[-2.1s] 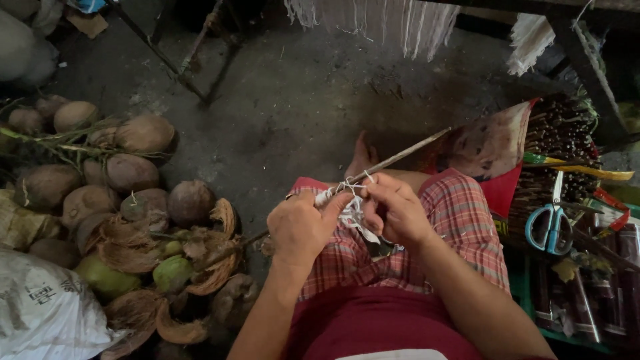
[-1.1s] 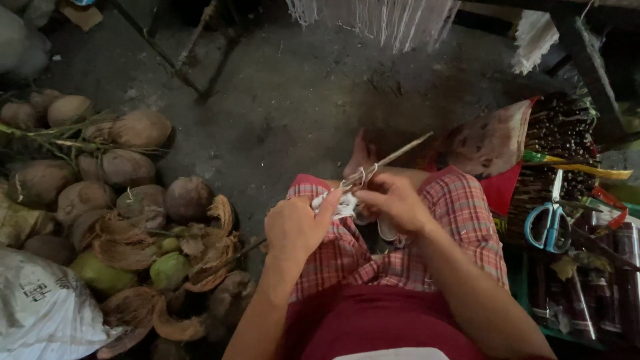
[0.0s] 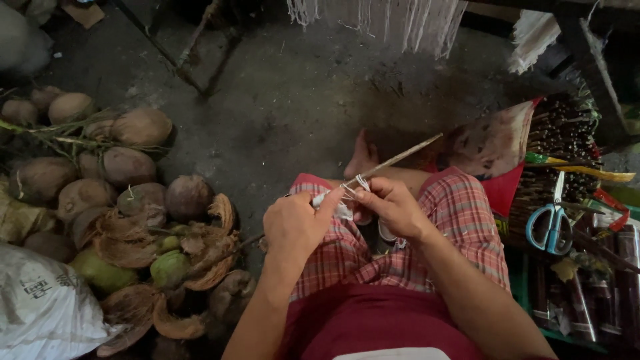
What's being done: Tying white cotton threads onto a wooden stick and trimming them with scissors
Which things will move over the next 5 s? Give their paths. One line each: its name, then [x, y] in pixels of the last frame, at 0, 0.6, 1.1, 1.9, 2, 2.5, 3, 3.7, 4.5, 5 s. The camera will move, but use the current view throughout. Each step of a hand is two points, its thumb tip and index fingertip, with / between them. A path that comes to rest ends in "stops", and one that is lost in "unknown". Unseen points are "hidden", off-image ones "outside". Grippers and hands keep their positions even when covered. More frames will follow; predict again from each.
left hand: [343, 195]/[313, 212] [348, 192]/[312, 208] [340, 197]/[318, 213] [353, 198]/[315, 211] [350, 196]/[315, 210] [345, 193]/[314, 209] [336, 196]/[317, 210] [324, 196]/[314, 190] [335, 199]/[324, 195] [337, 199]/[326, 201]
right hand: [354, 192]/[354, 199] [360, 188]/[364, 195] [362, 184]/[364, 194] [350, 209]/[354, 207] [351, 206]/[356, 207] [357, 196]/[356, 196] [364, 182]/[363, 185] [381, 167]/[377, 177] [395, 181]/[389, 181] [413, 176]/[408, 185]

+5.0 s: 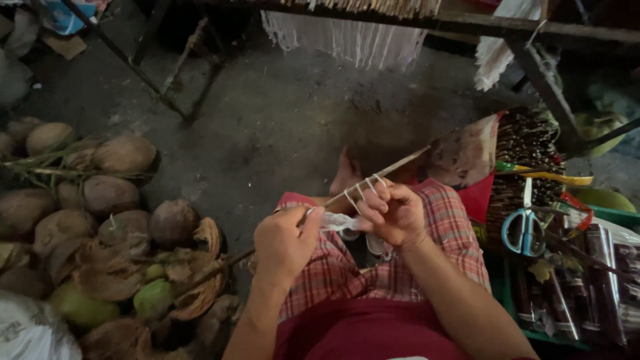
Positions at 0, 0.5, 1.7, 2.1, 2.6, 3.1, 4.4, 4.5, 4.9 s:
long pointed wooden stick: [304, 217] [284, 207] [291, 178] [313, 184] [323, 185] stops
bunch of white cotton threads: [337, 221] [325, 218] [314, 186] [336, 202] [337, 206] [331, 202] stops
left hand: [320, 215]/[310, 217] [301, 203]/[289, 211] [309, 174]/[300, 178] [326, 189]/[309, 190] [325, 191]/[301, 215] [325, 193]/[303, 214] stops
right hand: [391, 188]/[387, 197] [389, 184]/[383, 194] [322, 169]/[321, 172] [340, 160]/[342, 174] [331, 193]/[332, 192] [350, 177]/[343, 182] [337, 193]/[339, 196] [341, 187]/[342, 191] [356, 173]/[352, 181]

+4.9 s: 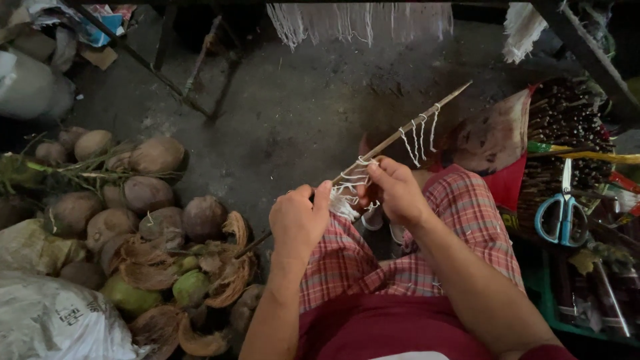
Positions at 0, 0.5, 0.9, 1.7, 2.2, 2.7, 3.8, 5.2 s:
long pointed wooden stick: [337, 178] [329, 181] [334, 181] [335, 182] [329, 181] [329, 180] [339, 181] [344, 166]
left hand: [333, 189]/[317, 210] [338, 189]/[311, 209] [337, 187]/[310, 202] [342, 189]/[313, 207] [324, 193]/[308, 209] [323, 192]/[307, 208] [334, 188]/[316, 204] [337, 176]/[325, 184]
right hand: [369, 164]/[365, 173] [373, 161]/[373, 171] [361, 175]/[363, 187] [358, 187]/[362, 186] [372, 168]/[369, 167] [377, 161]/[375, 167] [400, 170]/[397, 174] [366, 179]/[366, 152]

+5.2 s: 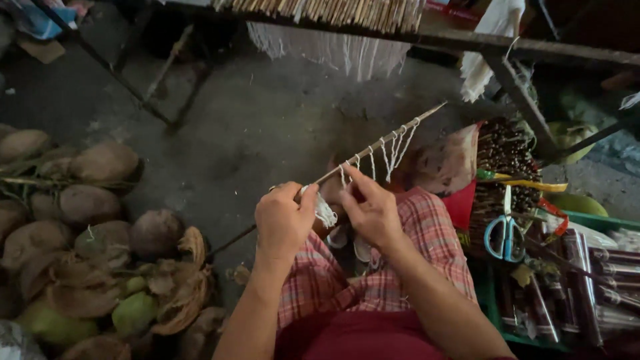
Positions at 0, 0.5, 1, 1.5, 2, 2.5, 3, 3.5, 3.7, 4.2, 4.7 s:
long pointed wooden stick: [322, 180] [323, 183] [329, 193] [328, 193] [346, 180] [354, 178] [352, 177] [350, 177] stops
bunch of white cotton threads: [323, 209] [319, 206] [320, 213] [319, 219] [317, 222] [311, 220] [318, 221] stops
left hand: [316, 189]/[303, 197] [316, 194]/[306, 200] [318, 207]/[307, 193] [305, 213]/[293, 204] [309, 212]/[289, 231] [307, 214]/[287, 238] [305, 214]/[286, 237] [304, 212]/[284, 236] [310, 212]/[285, 236] stops
right hand: [343, 193]/[345, 167] [348, 191]/[351, 171] [321, 197]/[323, 209] [327, 193]/[333, 211] [317, 207]/[324, 211] [317, 220]/[313, 215] [338, 191]/[338, 195] [321, 212]/[321, 215] [320, 212]/[320, 217] [322, 210]/[321, 213] [330, 198]/[329, 207]

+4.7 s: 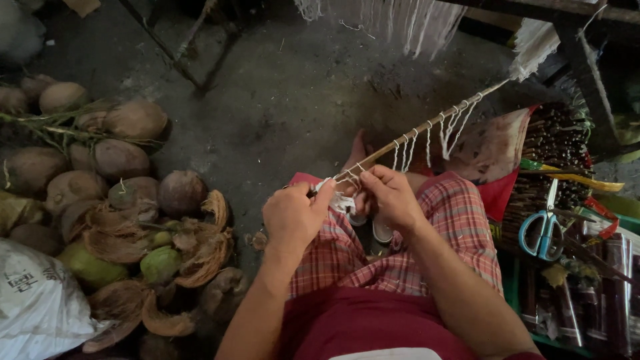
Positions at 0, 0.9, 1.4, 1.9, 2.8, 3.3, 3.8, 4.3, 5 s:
bunch of white cotton threads: [342, 199] [339, 196] [342, 202] [338, 195] [344, 198] [351, 200] [358, 208] [353, 205] [342, 199]
right hand: [360, 173]/[358, 182] [351, 181]/[351, 188] [358, 178]/[358, 181] [349, 184]/[349, 188] [372, 161]/[368, 168] [388, 177]/[387, 182] [398, 171]/[394, 178] [395, 169]/[389, 173] [347, 201]/[344, 190]

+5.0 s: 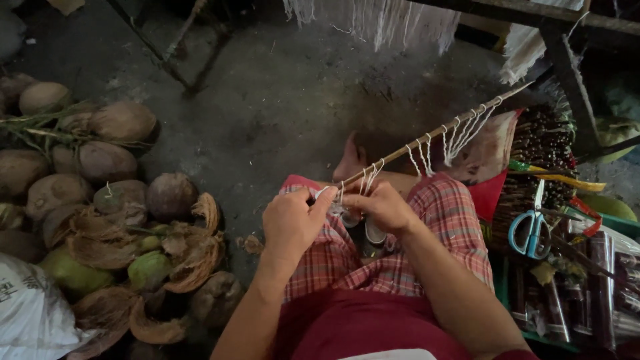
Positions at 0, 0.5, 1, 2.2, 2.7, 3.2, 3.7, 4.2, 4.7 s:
long pointed wooden stick: [385, 161] [384, 156] [377, 153] [374, 163] [388, 165] [386, 159] [399, 122] [386, 112] [385, 150]
bunch of white cotton threads: [336, 203] [333, 204] [333, 201] [332, 207] [340, 208] [340, 203] [327, 196] [315, 183] [334, 199]
left hand: [333, 195]/[309, 216] [340, 192]/[307, 206] [324, 198]/[306, 204] [322, 199]/[302, 202] [332, 200]/[310, 211] [323, 199]/[297, 209] [311, 180]/[283, 194] [313, 166]/[287, 182] [324, 184]/[311, 191]
right hand: [341, 204]/[338, 193] [331, 206]/[332, 202] [342, 193]/[340, 200] [358, 172]/[360, 177] [388, 179]/[385, 187] [402, 168]/[397, 168] [390, 175]/[388, 183] [386, 174]/[387, 175] [367, 178]/[371, 149]

